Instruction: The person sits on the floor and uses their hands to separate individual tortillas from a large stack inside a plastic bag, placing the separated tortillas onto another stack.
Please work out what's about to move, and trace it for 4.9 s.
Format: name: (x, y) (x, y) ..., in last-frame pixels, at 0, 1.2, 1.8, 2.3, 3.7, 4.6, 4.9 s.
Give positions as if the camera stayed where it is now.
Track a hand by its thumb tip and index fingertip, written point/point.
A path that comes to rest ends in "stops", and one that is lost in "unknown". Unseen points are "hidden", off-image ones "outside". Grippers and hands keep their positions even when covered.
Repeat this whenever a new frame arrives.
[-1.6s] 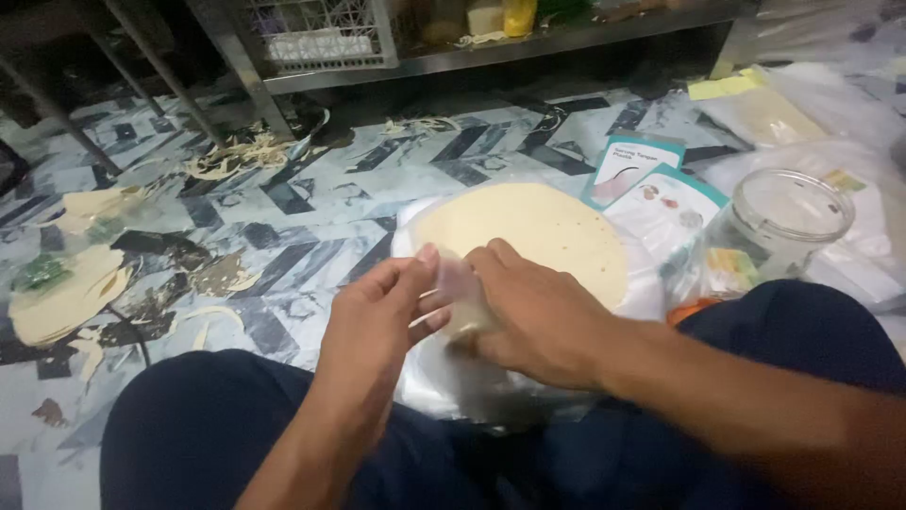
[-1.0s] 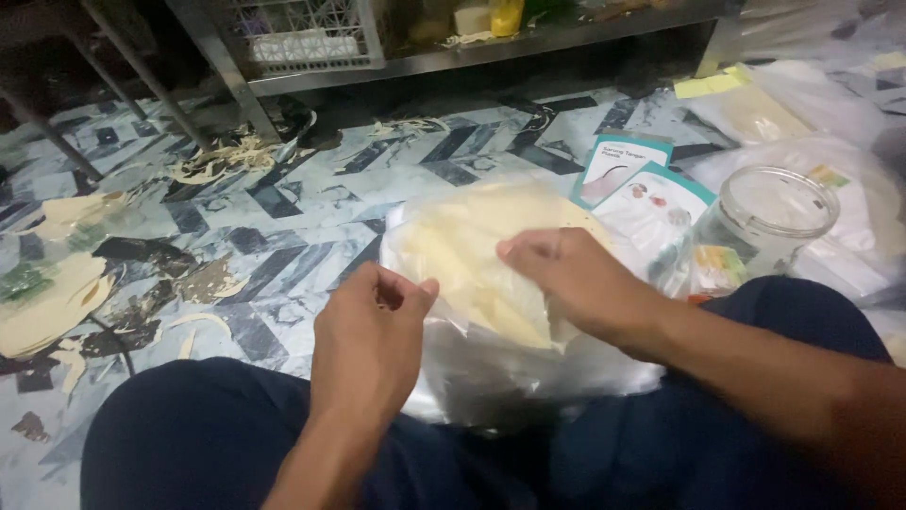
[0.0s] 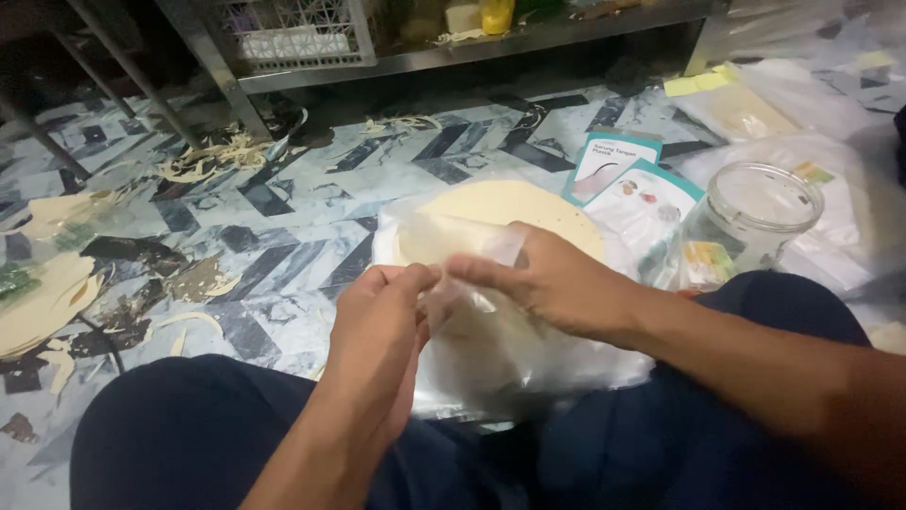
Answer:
left hand: (426, 269)/(435, 280) (427, 252)/(454, 259) (419, 307)/(407, 327) (439, 280)/(420, 279) (423, 289)/(425, 299) (431, 284)/(423, 297) (408, 265)/(419, 285)
right hand: (456, 264)/(487, 296) (472, 265)/(528, 310) (490, 253)/(503, 286) (475, 252)/(479, 285) (466, 258)/(513, 285) (461, 247)/(506, 280) (479, 283)/(509, 265)

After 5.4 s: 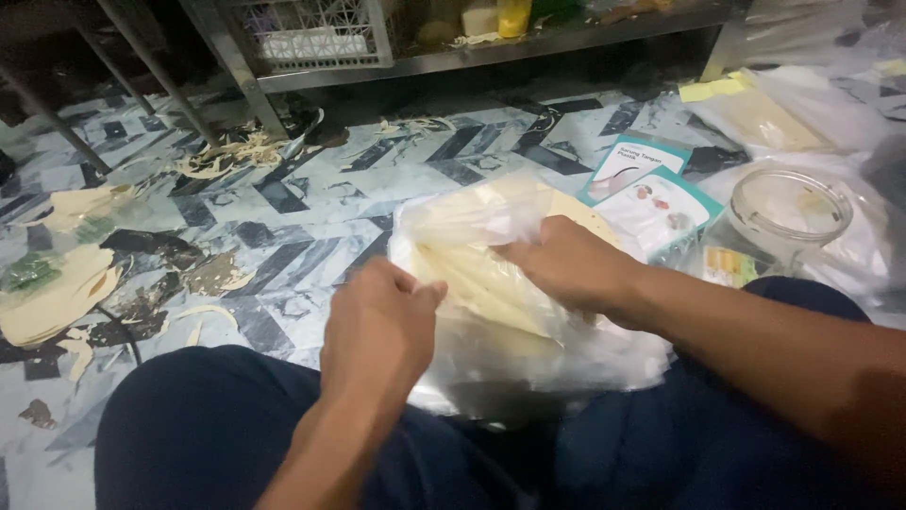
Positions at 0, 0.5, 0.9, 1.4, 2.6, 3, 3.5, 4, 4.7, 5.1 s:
left hand: (433, 292)/(413, 303) (430, 293)/(397, 296) (428, 292)/(416, 302) (457, 315)/(406, 324) (415, 229)/(403, 231) (434, 317)/(413, 324) (442, 270)/(433, 285) (439, 259)/(453, 260) (456, 278)/(444, 283) (441, 268)/(444, 274)
right hand: (491, 257)/(527, 269) (473, 259)/(525, 262) (483, 260)/(529, 268) (498, 257)/(529, 263) (422, 317)/(483, 274) (475, 263)/(524, 263) (480, 254)/(528, 257) (417, 300)/(479, 265) (485, 271)/(527, 273) (448, 303)/(503, 321)

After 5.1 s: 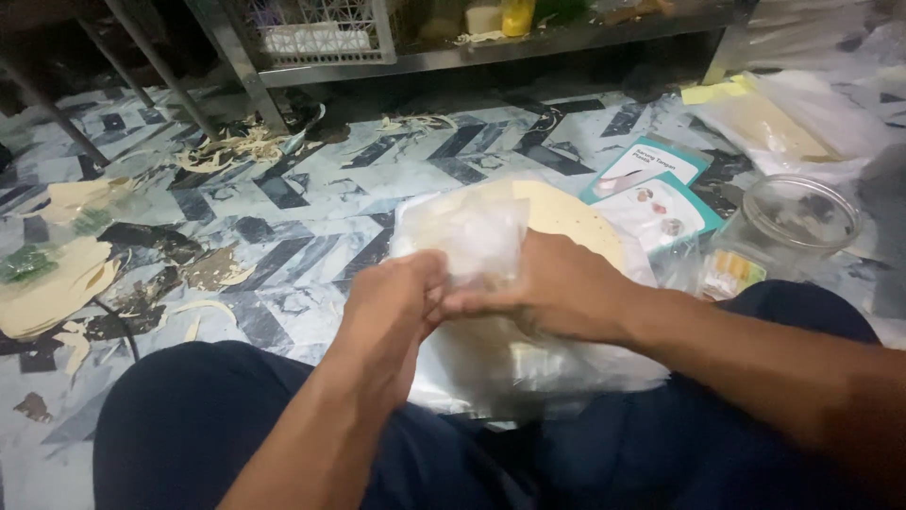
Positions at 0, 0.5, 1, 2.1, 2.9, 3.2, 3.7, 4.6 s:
left hand: (448, 267)/(450, 273) (439, 312)/(410, 319) (439, 281)/(431, 293) (445, 325)/(389, 323) (437, 281)/(438, 296) (419, 271)/(417, 286) (436, 306)/(418, 323) (436, 292)/(399, 297)
right hand: (455, 303)/(510, 322) (489, 270)/(530, 274) (481, 268)/(522, 278) (477, 278)/(525, 279) (483, 267)/(523, 301) (482, 277)/(525, 270) (497, 271)/(530, 266) (504, 270)/(522, 257)

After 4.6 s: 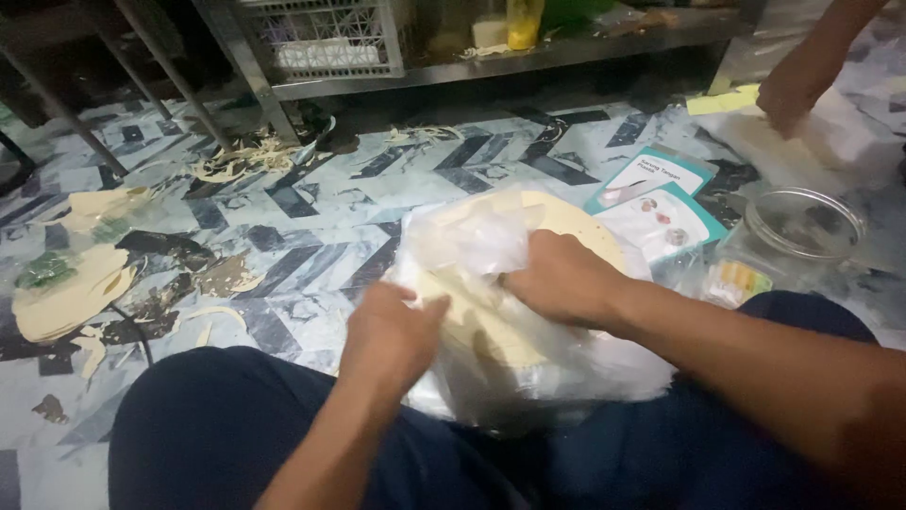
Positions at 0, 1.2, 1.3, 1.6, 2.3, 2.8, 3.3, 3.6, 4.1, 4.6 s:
left hand: (447, 302)/(411, 308) (456, 293)/(462, 303) (455, 288)/(464, 294) (457, 314)/(424, 318) (456, 282)/(460, 306) (450, 344)/(427, 341) (460, 300)/(442, 329) (443, 297)/(433, 304) (450, 323)/(439, 334) (449, 287)/(461, 285)
right hand: (515, 281)/(531, 268) (496, 273)/(531, 284) (472, 283)/(517, 314) (488, 279)/(534, 273) (466, 285)/(530, 283) (496, 278)/(532, 276) (459, 300)/(518, 317) (490, 291)/(526, 281) (505, 283)/(533, 274) (487, 296)/(524, 278)

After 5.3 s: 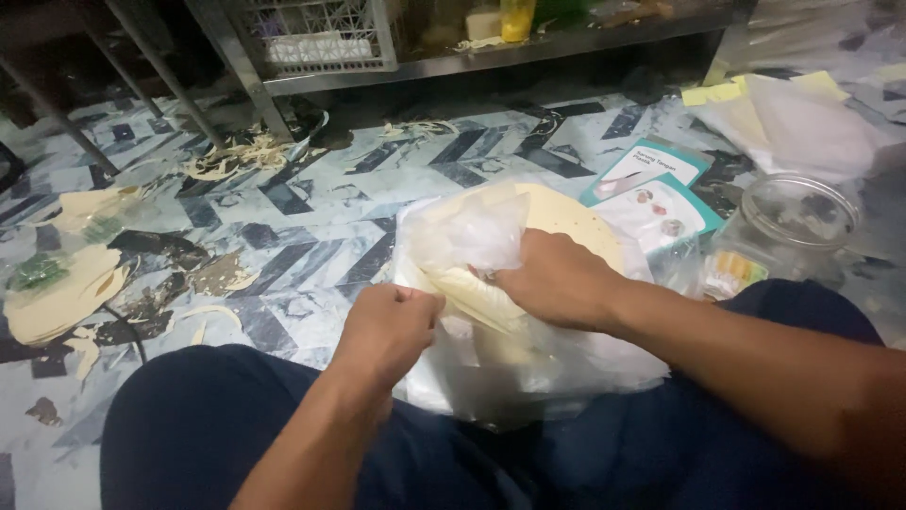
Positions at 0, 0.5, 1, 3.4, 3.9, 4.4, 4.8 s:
bunch of tortillas with plastic sheets: (503, 244) (511, 246) (518, 256) outside outside stops
bunch of tortillas with plastic sheets: hidden hidden hidden (562, 285) (562, 285) (562, 285) (530, 266)
left hand: (432, 317)/(439, 330) (447, 281)/(437, 284) (407, 201)/(444, 250) unknown
right hand: (491, 272)/(522, 264) (466, 301)/(489, 287) (452, 362)/(458, 322) outside unknown

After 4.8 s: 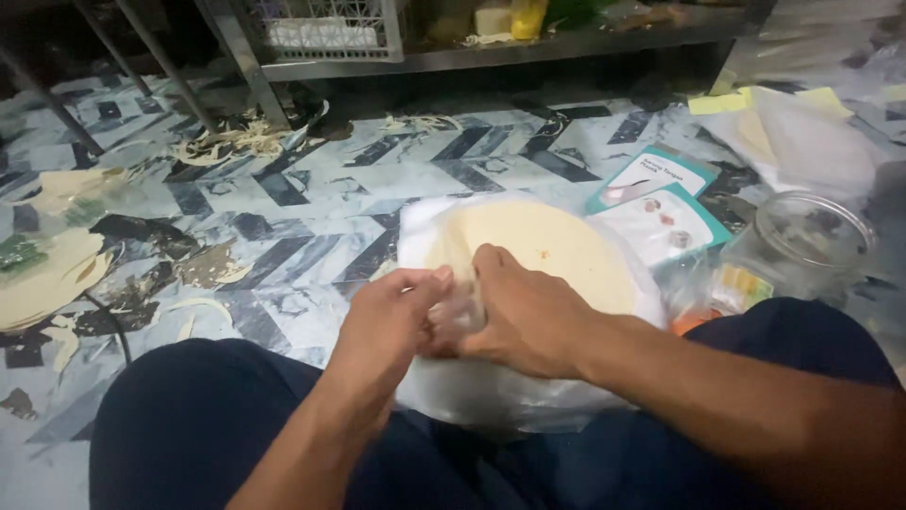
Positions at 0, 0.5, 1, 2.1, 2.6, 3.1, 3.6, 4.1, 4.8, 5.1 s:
bunch of tortillas with plastic sheets: (527, 264) (538, 278) (541, 287) (537, 287) (537, 276) (529, 281) (530, 275) (527, 280) (538, 275) (522, 280)
left hand: (441, 279)/(452, 297) (434, 327)/(424, 351) (455, 284)/(444, 307) (464, 291)/(460, 310) (471, 331)/(432, 327) (472, 297)/(457, 309) (448, 344)/(432, 353) (455, 298)/(446, 315) (462, 341)/(429, 340) (453, 327)/(443, 334)
right hand: (442, 340)/(490, 293) (566, 268)/(578, 263) (559, 272)/(545, 290) (561, 276)/(544, 292) (547, 273)/(544, 276) (520, 249)/(552, 299) (544, 266)/(549, 287) (542, 268)/(535, 287) (510, 277)/(523, 279) (519, 277)/(528, 280)

